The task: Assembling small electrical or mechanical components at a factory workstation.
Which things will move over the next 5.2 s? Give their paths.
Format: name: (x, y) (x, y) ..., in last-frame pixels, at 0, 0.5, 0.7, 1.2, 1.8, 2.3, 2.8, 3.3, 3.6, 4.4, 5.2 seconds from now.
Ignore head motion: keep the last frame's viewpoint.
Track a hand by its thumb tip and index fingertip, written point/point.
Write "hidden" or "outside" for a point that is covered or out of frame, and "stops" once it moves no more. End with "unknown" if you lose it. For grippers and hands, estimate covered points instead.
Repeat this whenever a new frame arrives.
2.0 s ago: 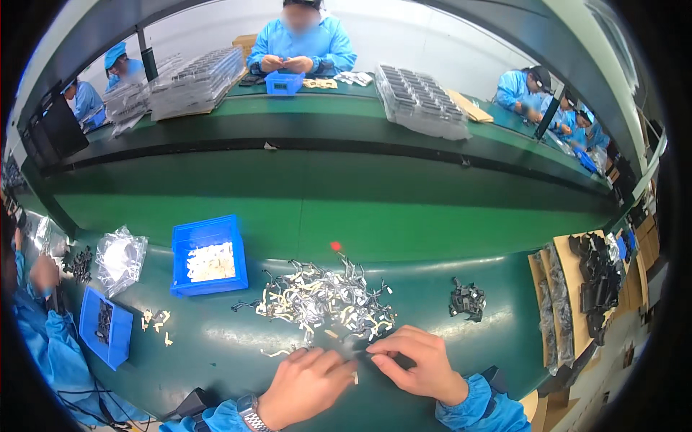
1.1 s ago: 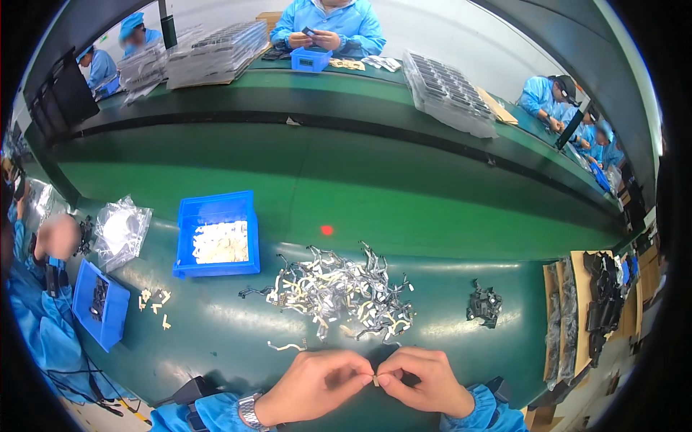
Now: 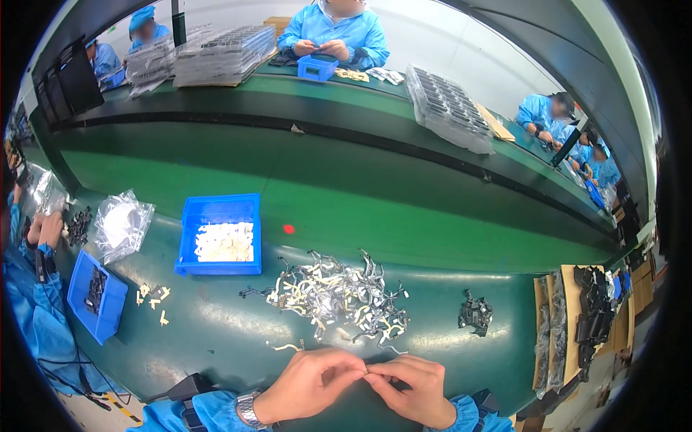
small flex circuit with cream backing: (365, 372) (365, 372) (366, 373) (350, 345) (361, 358) (371, 368) (370, 377) (379, 397) (379, 400) (378, 397) (397, 355)
left hand: (359, 376)/(361, 367) (358, 376)/(361, 369) (358, 377)/(362, 369) (345, 350)/(344, 343) (340, 335)/(341, 330) (355, 377)/(361, 366) (354, 384)/(362, 374) (363, 396)/(370, 384) (368, 398)/(372, 387) (366, 398)/(367, 393) (222, 236)/(226, 232)
right hand: (366, 376)/(370, 368) (366, 377)/(370, 370) (367, 377)/(370, 372) (398, 352)/(399, 354) (287, 244)/(284, 244) (388, 365)/(380, 365) (374, 377)/(374, 377) (378, 392)/(380, 387) (375, 393)/(382, 393) (378, 388)/(386, 391) (405, 355)/(410, 356)

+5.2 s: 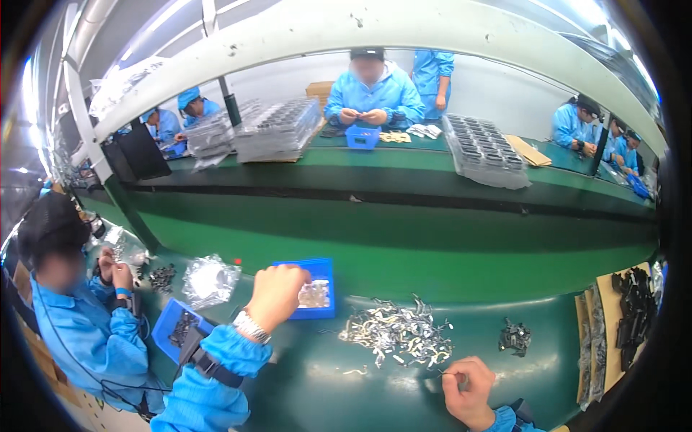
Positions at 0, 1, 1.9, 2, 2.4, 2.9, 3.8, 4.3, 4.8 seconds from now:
small flex circuit with cream backing: (440, 374) hidden (429, 369) (424, 374) (421, 392) (419, 397) stops
tiny black component: hidden hidden (404, 373) (407, 378) (410, 385) (415, 393) stops
left hand: (299, 287)/(302, 284) (185, 330)/(178, 323) (396, 380)/(401, 370) (397, 384)/(401, 374) (402, 388)/(416, 376) (409, 394)/(416, 391) (404, 399)/(408, 390) stops
right hand: (447, 373)/(450, 373) (434, 373)/(439, 373) (432, 371)/(438, 370) (430, 375)/(436, 373) (420, 394)/(424, 391) (422, 393)/(427, 391) (421, 395)/(433, 398) stops

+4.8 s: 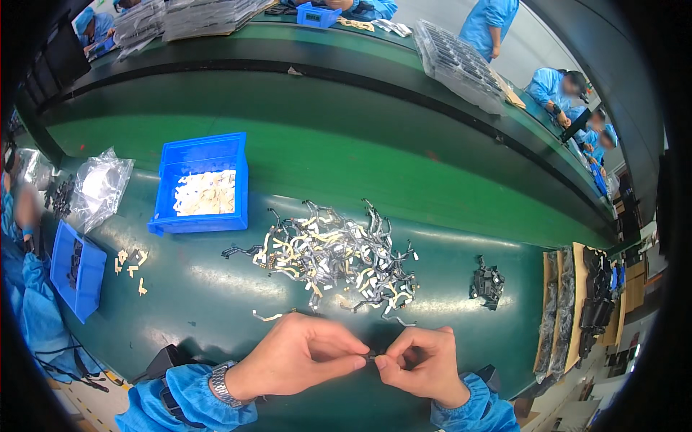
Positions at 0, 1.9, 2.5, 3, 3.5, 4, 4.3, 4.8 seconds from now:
black plastic housing: hidden hidden hidden (379, 377) (379, 360) (385, 375) (388, 397) (390, 391)
left hand: (359, 364)/(362, 354) (369, 366)/(379, 344) (368, 356)/(373, 346) (353, 330)/(359, 322) (369, 369)/(379, 344) (358, 378)/(375, 369) (358, 402)/(374, 400) (357, 403)/(375, 398)
right hand: (375, 360)/(389, 362) (385, 365)/(383, 358) (385, 357)/(378, 361) (360, 387)/(362, 371) (382, 364)/(377, 352) (389, 379)/(389, 357) (393, 402)/(388, 372) (414, 390)/(392, 371)

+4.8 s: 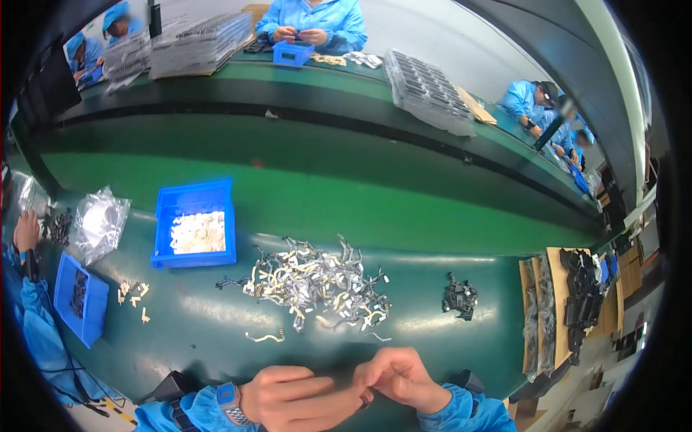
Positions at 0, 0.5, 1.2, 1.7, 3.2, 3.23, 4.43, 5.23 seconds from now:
black plastic housing: (367, 397) (459, 295) hidden hidden hidden hidden hidden hidden
small flex circuit with cream backing: (145, 315) (145, 315) (145, 315) (145, 315) (177, 310) (201, 320) (342, 358) (341, 357)
black plastic housing: hidden hidden (462, 309) (454, 325) (416, 336) (400, 342) (353, 340) (353, 340)
left hand: (338, 409)/(352, 403) (328, 363)/(330, 351) (82, 283)/(80, 274) (91, 294)/(90, 292) (167, 316)/(166, 311) (186, 324)/(187, 320) (334, 362)/(334, 355) (334, 362)/(338, 353)
right hand: (388, 396)/(368, 381) (460, 290)/(464, 282) (447, 297)/(451, 293) (437, 316)/(436, 308) (405, 335)/(407, 330) (396, 342)/(396, 336) (346, 360)/(348, 352) (344, 361)/(346, 350)

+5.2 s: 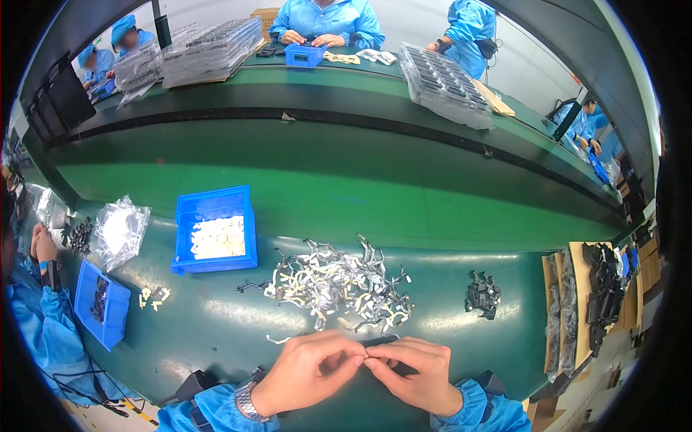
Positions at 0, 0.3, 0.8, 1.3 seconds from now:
left hand: (358, 362)/(362, 354) (358, 363)/(364, 353) (358, 359)/(364, 352) (342, 319)/(338, 314)
right hand: (368, 361)/(370, 350) (369, 359)/(371, 351) (374, 355)/(374, 346) (236, 228)/(233, 220)

